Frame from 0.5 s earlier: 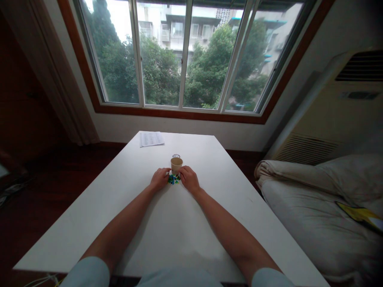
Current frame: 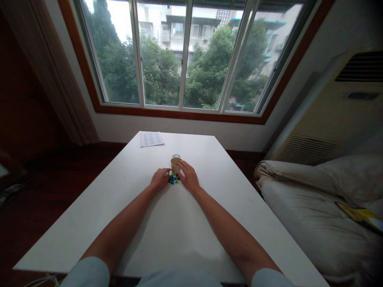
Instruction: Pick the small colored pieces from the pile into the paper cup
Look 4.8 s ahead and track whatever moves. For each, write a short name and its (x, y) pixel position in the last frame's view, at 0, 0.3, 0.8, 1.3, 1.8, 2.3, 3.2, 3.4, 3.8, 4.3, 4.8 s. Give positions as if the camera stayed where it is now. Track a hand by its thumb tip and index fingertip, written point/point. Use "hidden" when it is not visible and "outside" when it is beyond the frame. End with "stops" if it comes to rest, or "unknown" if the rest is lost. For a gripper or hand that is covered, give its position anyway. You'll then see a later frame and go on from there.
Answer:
right hand: (180, 173)/(178, 164) (181, 171)/(180, 163) (184, 175)/(183, 174) (179, 177)/(179, 176) (181, 177)/(184, 176) (180, 181)/(182, 179) (182, 179)/(181, 179) (183, 180)/(182, 179) (181, 180)/(180, 180) (180, 178)/(180, 177) (179, 179)/(181, 176)

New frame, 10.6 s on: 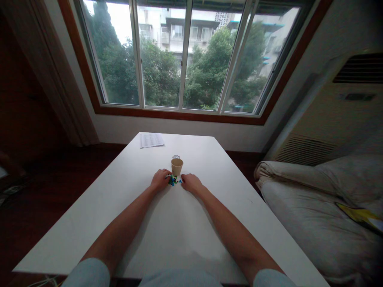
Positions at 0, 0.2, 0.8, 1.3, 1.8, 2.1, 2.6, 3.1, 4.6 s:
small yellow piece: hidden hidden hidden (179, 178) (179, 177) (178, 174) (178, 163) (177, 164) hidden
right hand: (184, 183)/(184, 182) (184, 182)/(183, 181) (183, 182)/(183, 181) (183, 183)/(182, 181) (182, 181)/(181, 181) (180, 176)/(180, 177) (182, 164)/(180, 164) (181, 164)/(179, 164) (184, 175)/(184, 175)

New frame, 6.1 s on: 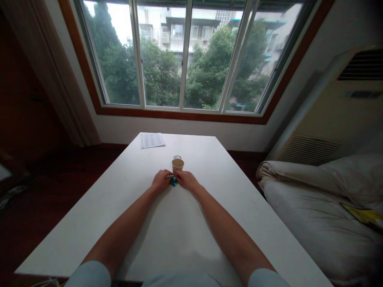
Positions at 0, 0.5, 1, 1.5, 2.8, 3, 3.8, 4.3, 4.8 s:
right hand: (177, 178)/(177, 178) (177, 173)/(175, 173) (182, 170)/(179, 168) (181, 170)/(179, 164) (173, 184)/(172, 181) (174, 184)/(172, 181) (173, 182)/(174, 181) stops

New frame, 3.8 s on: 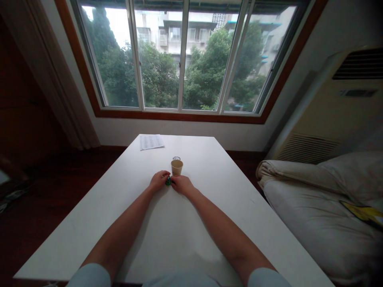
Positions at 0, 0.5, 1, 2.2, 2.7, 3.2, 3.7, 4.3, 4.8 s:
right hand: (172, 183)/(172, 182) (173, 183)/(172, 181) (173, 181)/(171, 179) (176, 174)/(172, 174) (177, 173)/(172, 172) (184, 168)/(178, 166) (182, 168)/(176, 167) (179, 169)/(176, 166) (172, 185)/(173, 182)

